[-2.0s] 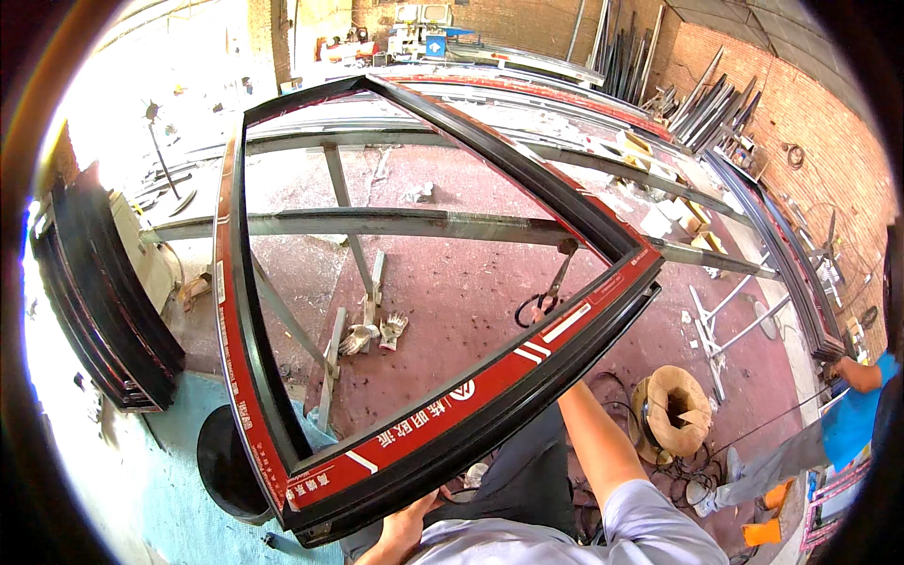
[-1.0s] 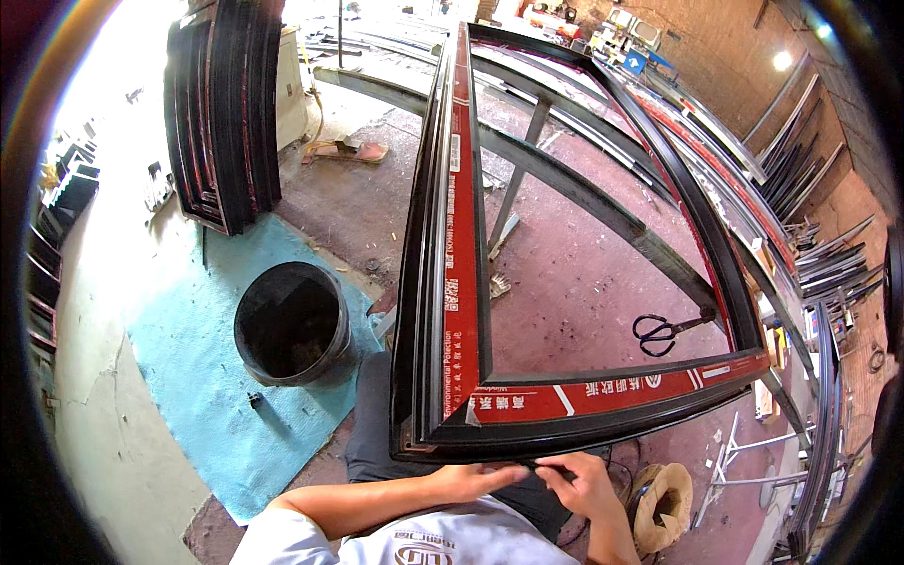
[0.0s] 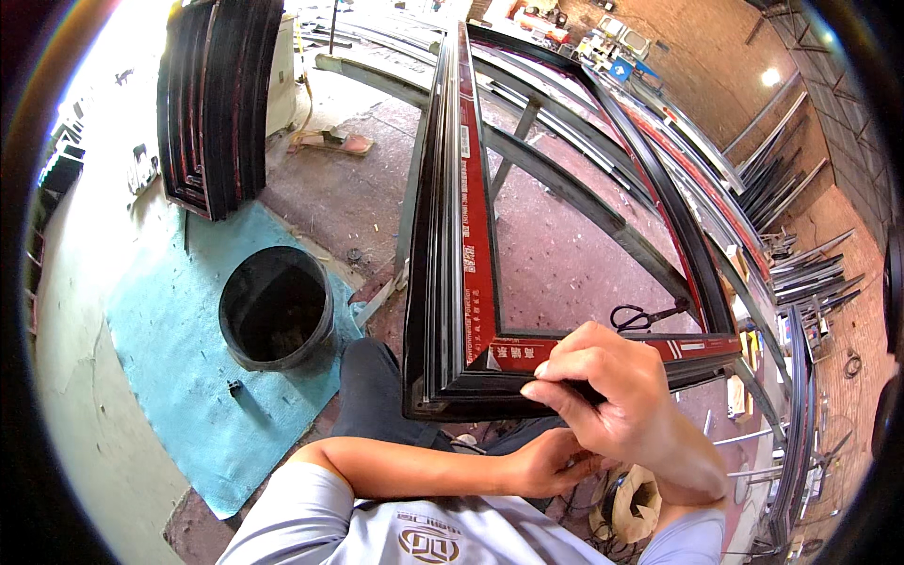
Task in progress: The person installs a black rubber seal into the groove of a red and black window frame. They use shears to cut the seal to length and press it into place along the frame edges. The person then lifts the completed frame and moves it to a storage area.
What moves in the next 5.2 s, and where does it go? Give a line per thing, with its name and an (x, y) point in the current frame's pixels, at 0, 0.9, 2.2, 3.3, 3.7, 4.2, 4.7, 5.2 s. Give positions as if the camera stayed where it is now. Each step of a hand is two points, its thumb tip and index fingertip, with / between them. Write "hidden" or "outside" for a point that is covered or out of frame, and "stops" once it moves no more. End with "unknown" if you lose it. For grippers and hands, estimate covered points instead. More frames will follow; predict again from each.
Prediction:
long black rubber seal strip: (565, 388) (527, 382) (558, 388) (544, 387) (556, 388) (566, 382) (578, 380) (586, 376)
left hand: (599, 462)/(609, 453) (592, 466)/(607, 453) (594, 461)/(605, 447) (598, 457)/(610, 447) (600, 454)/(610, 445) (611, 449)/(621, 434) (620, 444)/(625, 432) (630, 433)/(637, 425)
right hand: (522, 398)/(543, 377) (497, 379)/(497, 310) (486, 393)/(522, 329) (486, 382)/(525, 334) (481, 396)/(523, 332) (495, 403)/(528, 336) (513, 400)/(539, 333) (529, 398)/(554, 331)

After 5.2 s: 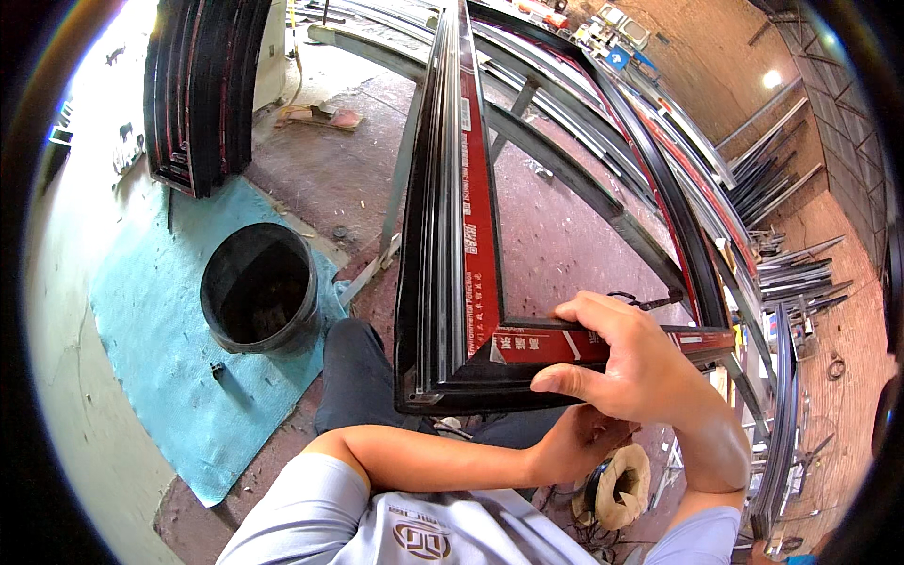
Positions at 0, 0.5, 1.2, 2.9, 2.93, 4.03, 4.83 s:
red and black window frame: (572, 198) (568, 199) (563, 207) (566, 223) (567, 221) (547, 193) (589, 196)
long black rubber seal strip: (586, 367) (590, 370) (598, 371) (616, 370) (618, 371) (642, 377) (656, 361)
left hand: (626, 426)/(633, 418) (623, 432)/(636, 413) (623, 427)/(635, 408) (582, 487)/(612, 454) (588, 480)/(624, 441) (484, 342)/(447, 205) (699, 380)/(683, 361)
right hand: (532, 390)/(558, 319) (550, 388)/(571, 319) (570, 387)/(581, 323) (628, 390)/(646, 356) (633, 390)/(650, 358) (704, 401)/(700, 387) (690, 383)/(704, 368)

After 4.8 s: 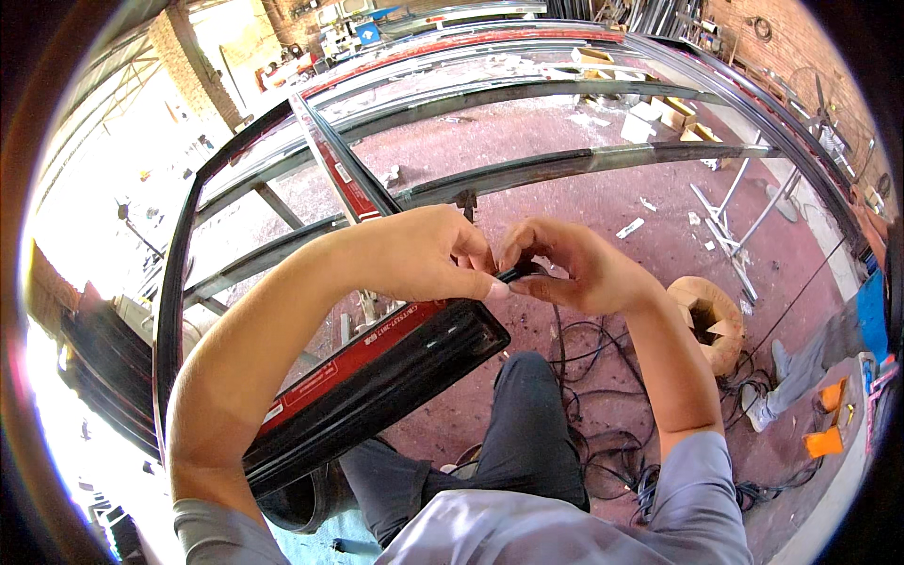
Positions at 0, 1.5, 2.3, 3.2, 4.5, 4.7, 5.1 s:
long black rubber seal strip: (410, 349) (413, 360) (415, 355) (410, 353) (404, 363) (387, 376) (359, 398)
black-handled shears: (468, 208) hidden (524, 386) (517, 374) (599, 381) (646, 379) (630, 386)
short black rubber seal offcut: hidden hidden hidden hidden (544, 313) (536, 371) (519, 407)
left hand: (496, 298)/(475, 288) (522, 311)/(507, 302) (513, 307)/(503, 295) (514, 305)/(504, 294) (531, 317)/(511, 303) (557, 410)/(536, 388) (513, 454)/(510, 435)
right hand: (517, 294)/(505, 268) (488, 336)/(497, 338) (514, 432)/(529, 426) (505, 430)/(533, 421) (551, 403)/(570, 410) (569, 387)/(597, 386) (578, 398)/(591, 400)

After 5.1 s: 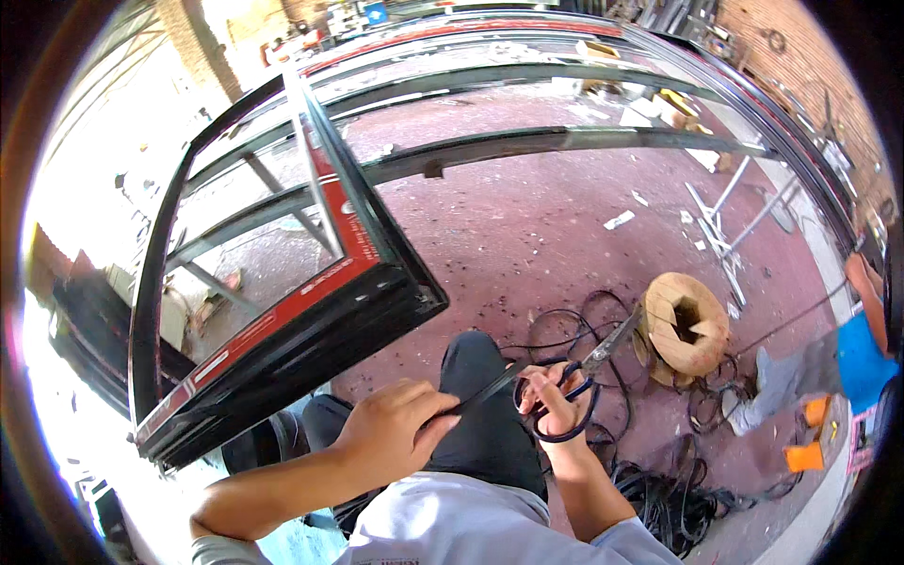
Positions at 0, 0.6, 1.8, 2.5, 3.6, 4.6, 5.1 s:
long black rubber seal strip: (304, 353) (307, 356) (299, 369) (341, 327) (262, 387) (353, 402) (356, 391)
black-handled shears: (583, 367) (551, 326) (535, 375) (539, 385) (528, 392) (497, 431) (491, 450)
short black rubber seal offcut: (487, 388) hidden (528, 304) stops
left hand: (453, 427)/(452, 407) (349, 386)/(354, 360) (301, 400)/(314, 369) (338, 368)/(346, 330) (351, 375)/(349, 348) (385, 406)/(386, 392) (389, 407)/(393, 394)
right hand: (533, 377)/(547, 381) (509, 327)/(524, 336) (495, 387)/(507, 396) (491, 402)/(508, 405) (485, 410)/(502, 406) (481, 472)/(490, 459) (476, 487)/(496, 470)

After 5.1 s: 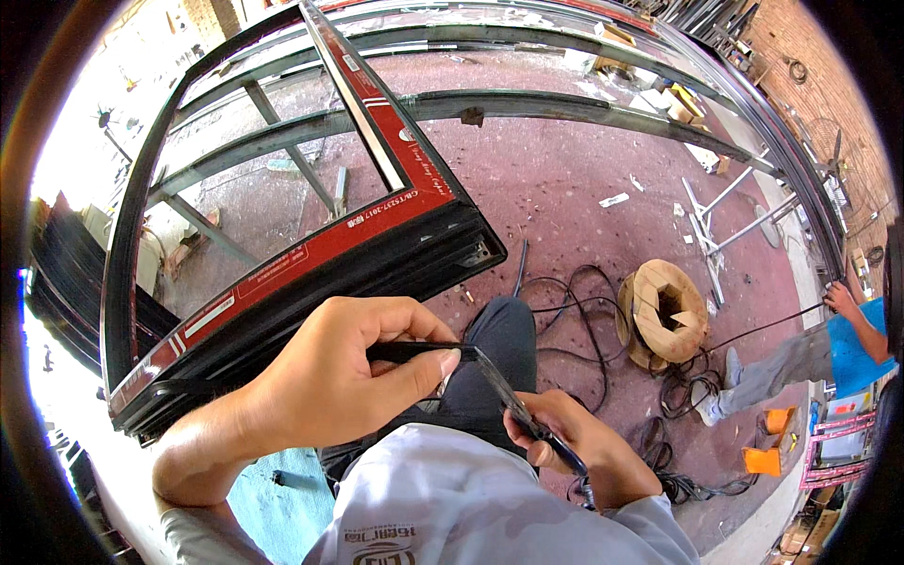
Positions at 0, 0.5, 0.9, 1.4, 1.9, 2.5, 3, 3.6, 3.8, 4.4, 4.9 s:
red and black window frame: (261, 181) (261, 181) (261, 181) (261, 181) (261, 181) (261, 181) (261, 181) (250, 159) (255, 153) (252, 160) (253, 164)
long black rubber seal strip: (398, 350) (396, 355) (398, 353) (402, 354) (410, 362) (419, 362) (408, 240) (406, 238) (400, 238) (400, 238) (405, 232)
black-handled shears: (525, 417) (526, 427) (528, 423) (523, 419) (525, 428) (546, 406) (554, 369) (519, 281) (492, 206) (478, 158) (478, 158)
left hand: (446, 370)/(443, 355) (447, 373)/(441, 360) (452, 372)/(444, 361) (453, 374)/(444, 363) (457, 384)/(449, 373) (443, 338)/(462, 308) (418, 228)/(414, 218) (408, 234)/(392, 209) (409, 235)/(379, 195) (424, 229)/(383, 190) (433, 222)/(395, 178)
right hand: (520, 457)/(521, 438) (514, 461)/(525, 442) (518, 463)/(531, 445) (506, 463)/(521, 445) (492, 466)/(522, 454) (516, 420)/(510, 431) (523, 397)/(513, 411) (477, 291)/(497, 306) (456, 226)/(479, 235) (456, 219)/(482, 193) (453, 305)/(465, 292)

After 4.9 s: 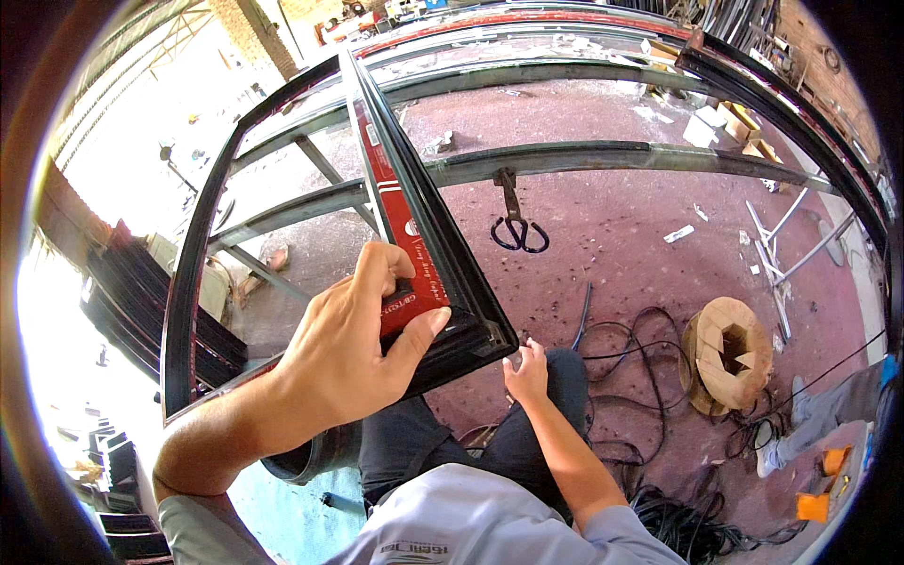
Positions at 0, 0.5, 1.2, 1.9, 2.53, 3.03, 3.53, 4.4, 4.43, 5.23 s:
red and black window frame: (299, 229) (303, 229) (311, 223) (318, 211) (313, 211) (274, 248) (275, 250) (270, 255) (270, 254) (264, 265)
long black rubber seal strip: (395, 343) (285, 400) stops
left hand: (440, 317)/(402, 274) (428, 324)/(392, 278) (437, 319)/(392, 263) (411, 348)/(370, 319) (396, 363)/(360, 322) (331, 400)/(298, 361) (331, 404)/(297, 363) (334, 411)/(299, 366) (333, 411)/(299, 366) (334, 404)/(301, 362)
right hand: (506, 357)/(519, 344) (505, 359)/(513, 350) (502, 358)/(509, 353) (499, 353)/(504, 352) (505, 349)/(508, 348) (518, 344)/(517, 345) (383, 308)/(365, 292) (382, 322)/(358, 303) (383, 322)/(358, 304) (393, 310)/(364, 299)

